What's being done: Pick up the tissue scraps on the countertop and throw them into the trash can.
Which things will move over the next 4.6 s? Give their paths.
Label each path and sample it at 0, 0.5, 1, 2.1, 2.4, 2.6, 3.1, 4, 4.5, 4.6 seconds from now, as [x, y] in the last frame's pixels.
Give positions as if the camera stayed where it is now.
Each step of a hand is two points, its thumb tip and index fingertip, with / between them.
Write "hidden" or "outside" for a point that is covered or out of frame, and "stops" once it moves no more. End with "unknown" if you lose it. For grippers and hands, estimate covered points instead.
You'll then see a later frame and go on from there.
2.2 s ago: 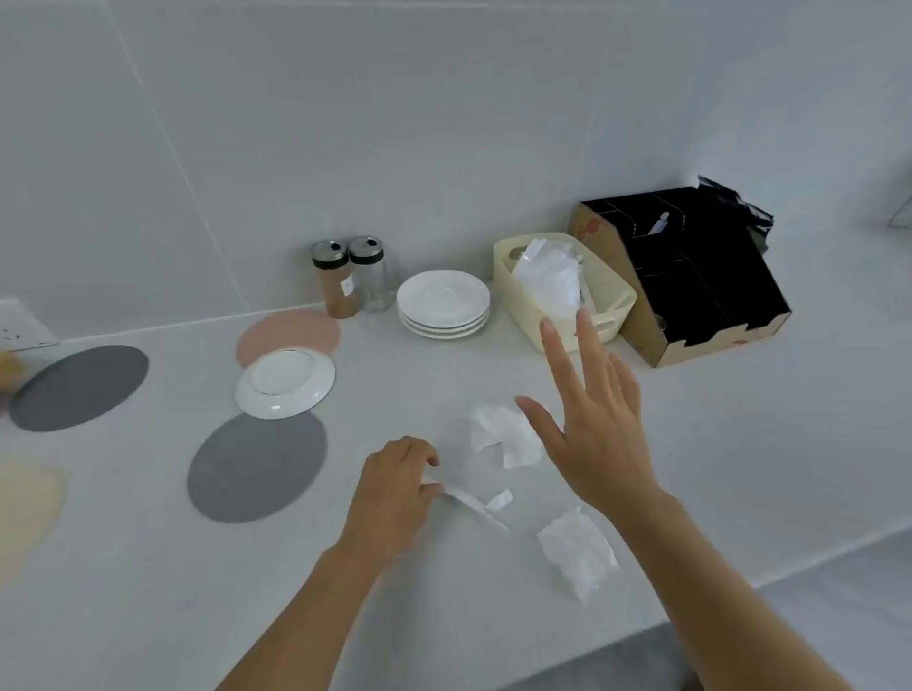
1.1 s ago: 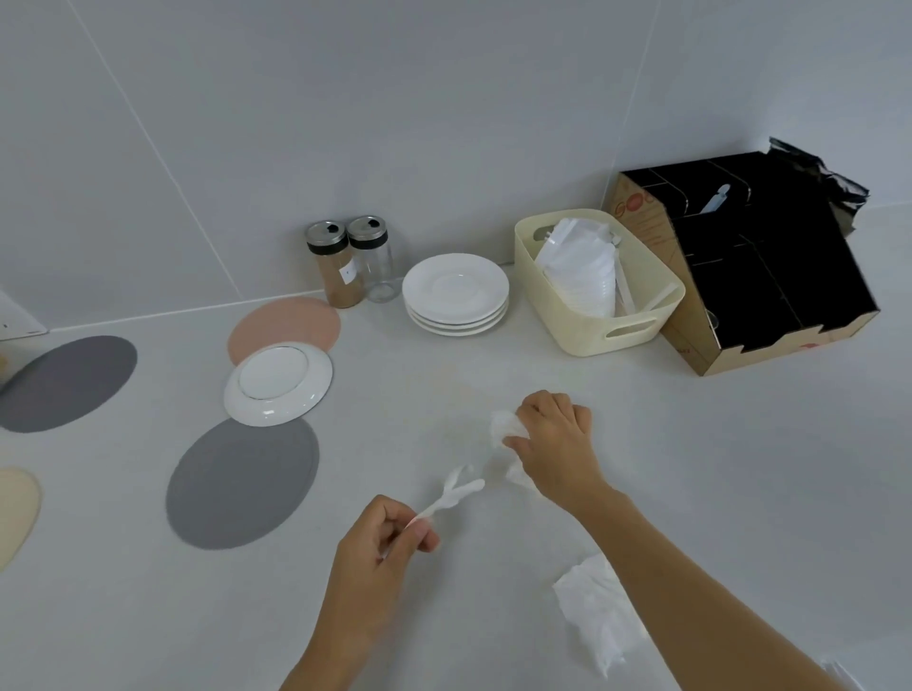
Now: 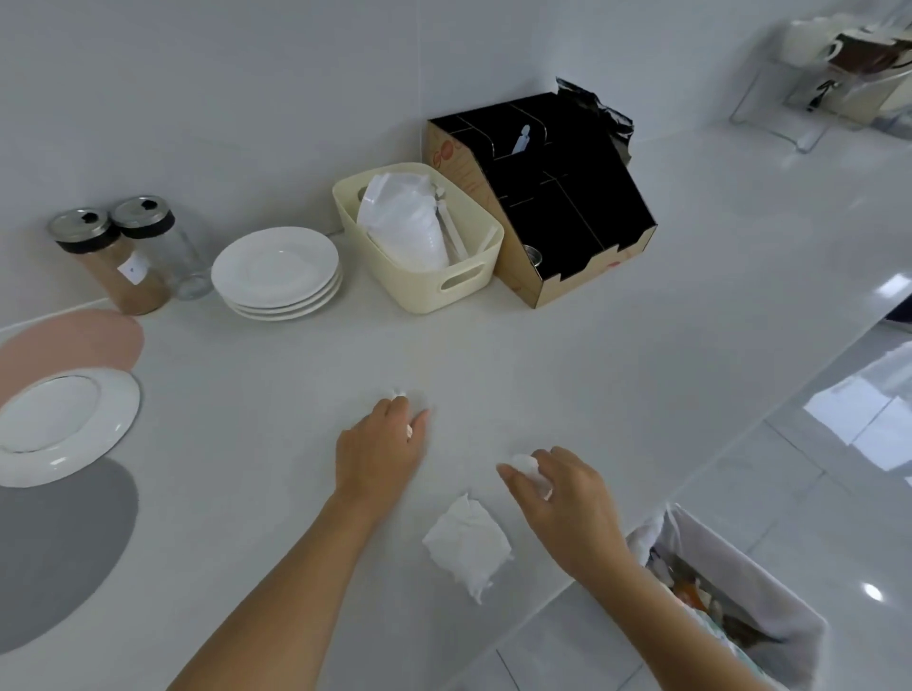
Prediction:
thin white tissue strip: [403, 413] [351, 465] [510, 481] outside [797, 537] [733, 557] hidden hidden hidden hidden
flat wrinkled white tissue: [467, 544] [455, 546] [585, 541] outside [888, 600] [782, 601] [737, 610] hidden hidden hidden
left hand: [424, 417]/[402, 432] [369, 447]/[331, 488] [530, 477]/[488, 513] outside [799, 538]/[797, 547] [738, 556]/[729, 561] [723, 586]/[714, 548] outside [882, 457]/[831, 374] [829, 432]/[771, 351]
right hand: [501, 463]/[541, 500] [405, 559]/[446, 529] [567, 522]/[599, 562] outside [876, 585]/[885, 615] [776, 589]/[781, 615] [731, 593]/[755, 587] outside outside [905, 468]/outside

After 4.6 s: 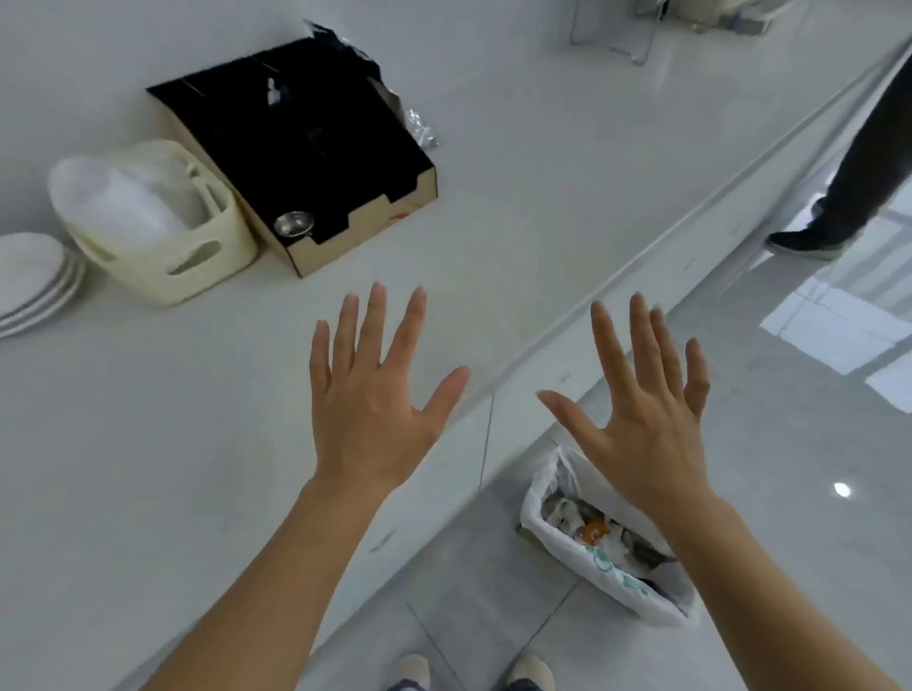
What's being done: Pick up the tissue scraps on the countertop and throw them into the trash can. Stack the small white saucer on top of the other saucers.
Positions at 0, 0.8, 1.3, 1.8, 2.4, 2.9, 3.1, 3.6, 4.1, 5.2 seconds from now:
left hand: [460, 363]/[412, 285] outside outside outside outside outside outside outside outside outside
right hand: [545, 386]/[595, 298] outside outside outside outside outside outside outside outside outside

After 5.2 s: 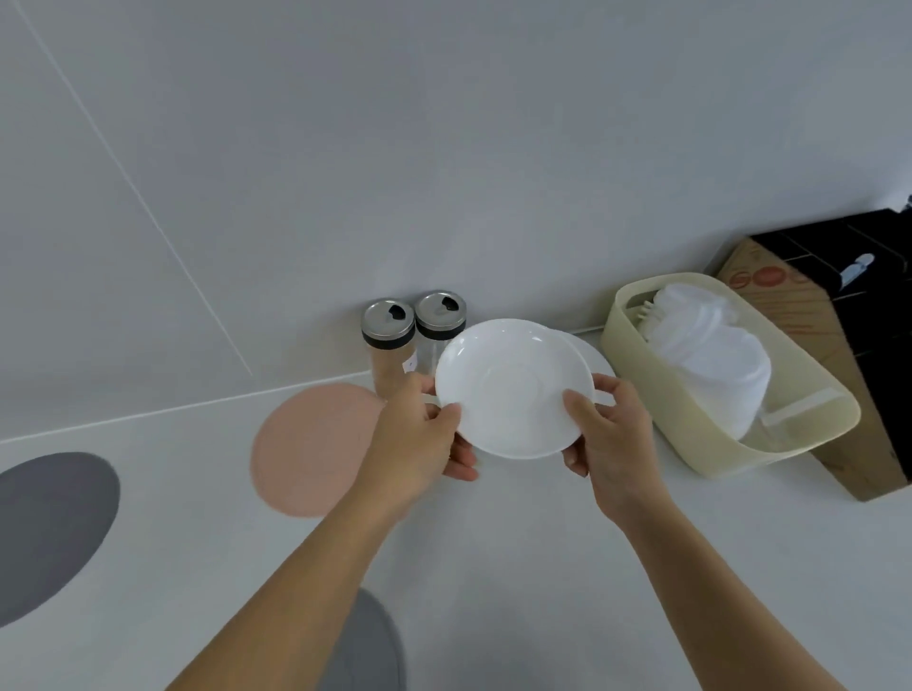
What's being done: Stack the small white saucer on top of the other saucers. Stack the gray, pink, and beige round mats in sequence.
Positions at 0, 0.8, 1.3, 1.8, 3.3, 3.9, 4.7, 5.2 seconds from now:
small white saucer: [514, 388] [546, 373] [549, 374] [531, 380] stops
light gray round mat: [363, 648] [363, 648] [363, 648] [363, 648] [363, 648] [363, 648] outside [167, 610]
left hand: [451, 407]/[451, 389] [494, 383]/[485, 372] [519, 362]/[490, 355] [386, 475]/[336, 424] outside outside/[108, 583] outside [69, 601]/[47, 610]
right hand: [569, 394]/[571, 385] [598, 378]/[607, 376] [601, 361]/[608, 362] [479, 429]/[516, 335] outside outside/[353, 568] [374, 648]/[391, 651] [237, 551]/[251, 547]

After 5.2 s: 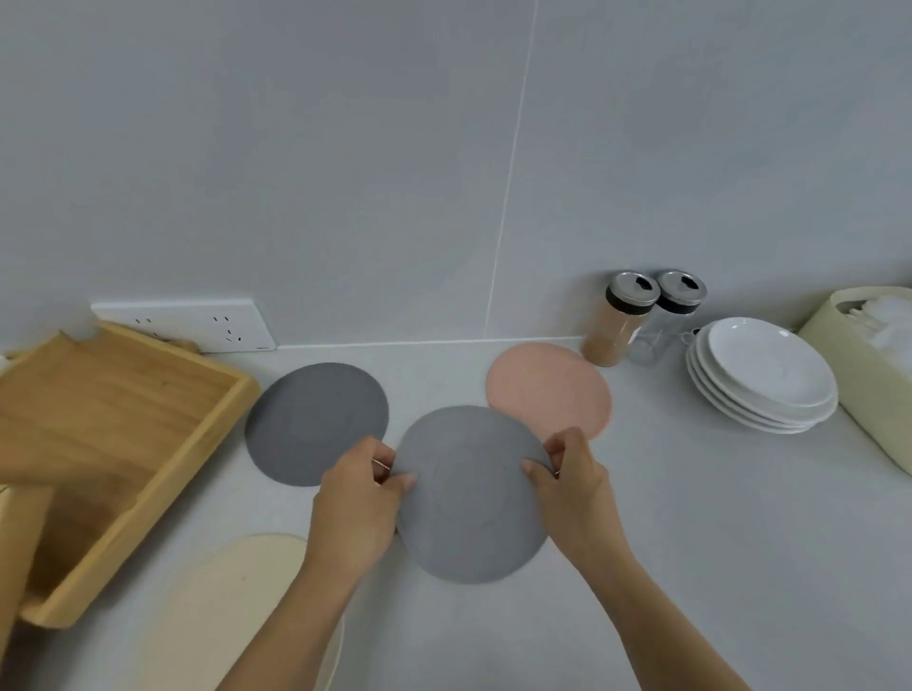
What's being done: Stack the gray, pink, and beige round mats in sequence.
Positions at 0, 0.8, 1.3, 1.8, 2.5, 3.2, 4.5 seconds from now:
light gray round mat: [470, 493] [331, 423] [329, 431] [358, 395] stops
dark gray round mat: [316, 422] [316, 422] [263, 401] [298, 373] [292, 391] stops
pink round mat: [549, 390] [549, 390] [549, 390] [549, 390] [549, 390] [549, 390] [400, 382]
left hand: [408, 468]/[402, 470] [275, 430]/[274, 425] [298, 453]/[263, 440] [373, 429]/[306, 396] [418, 382]/[367, 340] [544, 377]/[490, 337] [342, 381]/[339, 374]
right hand: [534, 456]/[544, 456] [364, 381]/[372, 369] [364, 388]/[372, 379] [397, 360]/[405, 355] [436, 362]/[477, 298] [585, 385]/[633, 347] [453, 360]/[458, 353]

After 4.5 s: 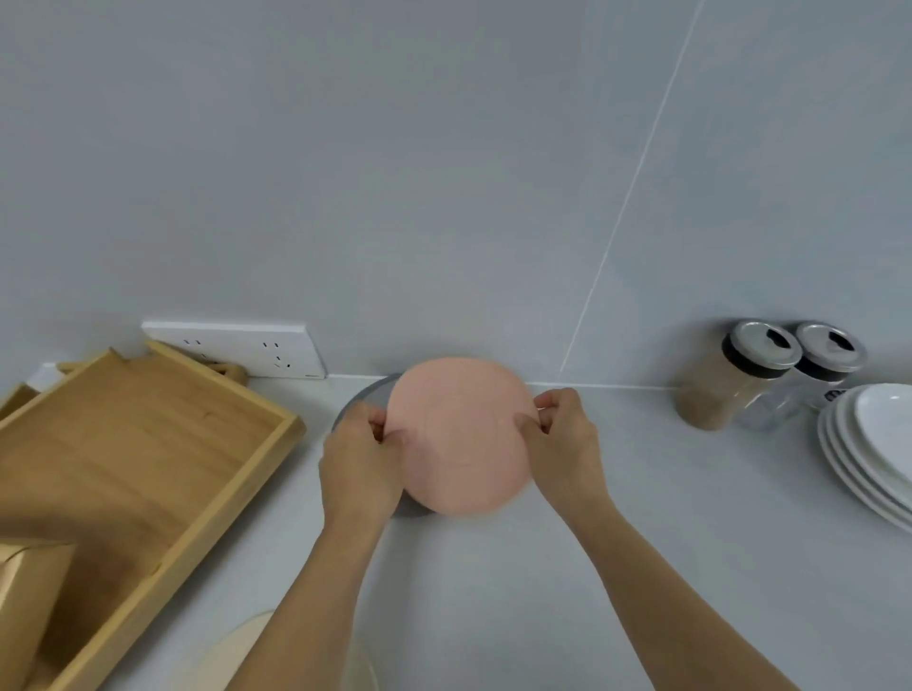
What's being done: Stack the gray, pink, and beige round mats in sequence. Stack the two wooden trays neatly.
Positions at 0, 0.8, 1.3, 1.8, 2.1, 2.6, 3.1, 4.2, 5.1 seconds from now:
pink round mat: [462, 435] [408, 452] [408, 452] [408, 452] [408, 452] [408, 452] [408, 452] hidden hidden
beige round mat: [271, 663] [271, 663] [271, 663] [271, 663] outside outside [418, 494] [405, 451] [405, 451]
left hand: [395, 429]/[393, 421] [342, 486]/[294, 454] outside outside outside outside [356, 497]/[341, 482] [388, 481]/[352, 431] outside
right hand: [524, 412]/[531, 405] [432, 486]/[468, 410] outside/[349, 581] outside/[308, 671] outside/[337, 689] outside/[396, 624] [472, 480]/[483, 468] [407, 475]/[447, 407] outside

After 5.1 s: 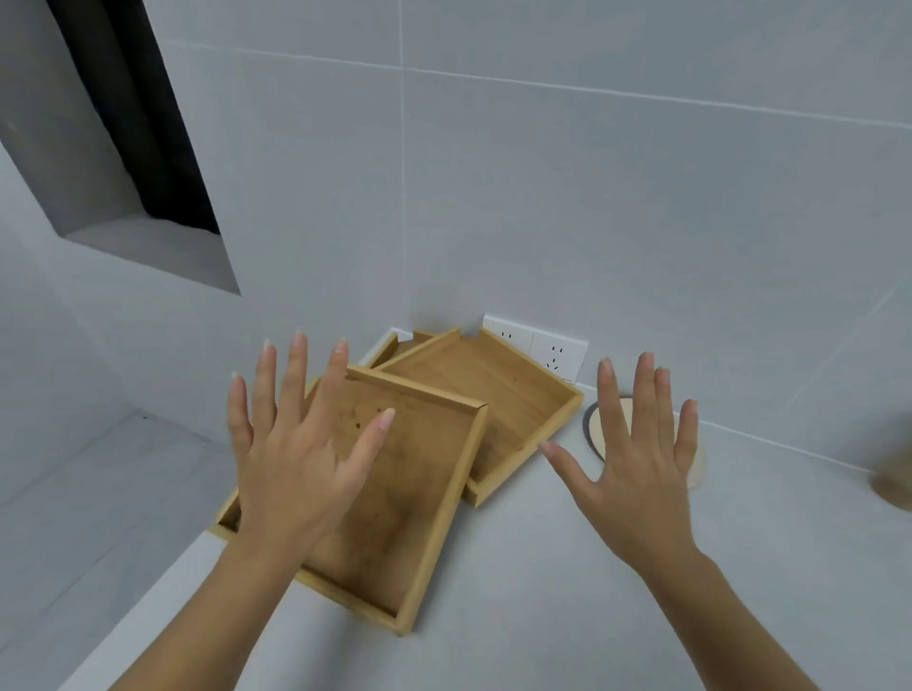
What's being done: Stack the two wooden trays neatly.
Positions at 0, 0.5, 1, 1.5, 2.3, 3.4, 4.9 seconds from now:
stained wooden tray: [373, 492] [373, 492] [373, 492] [362, 485] [425, 404] [470, 390] [459, 392]
clean wooden tray: [492, 396] [492, 396] [492, 396] [492, 396] [492, 396] [492, 396] [432, 459]
left hand: [384, 407]/[337, 348] [247, 363]/[218, 308] [245, 389]/[218, 337] [278, 440]/[250, 430] [326, 346]/[310, 372] [412, 324]/[400, 339] [400, 344]/[404, 359]
right hand: [546, 430]/[608, 351] [429, 411]/[496, 339] [408, 428]/[470, 365] [420, 491]/[472, 455] [497, 439]/[515, 422] [523, 414]/[525, 417] [511, 389]/[539, 423]

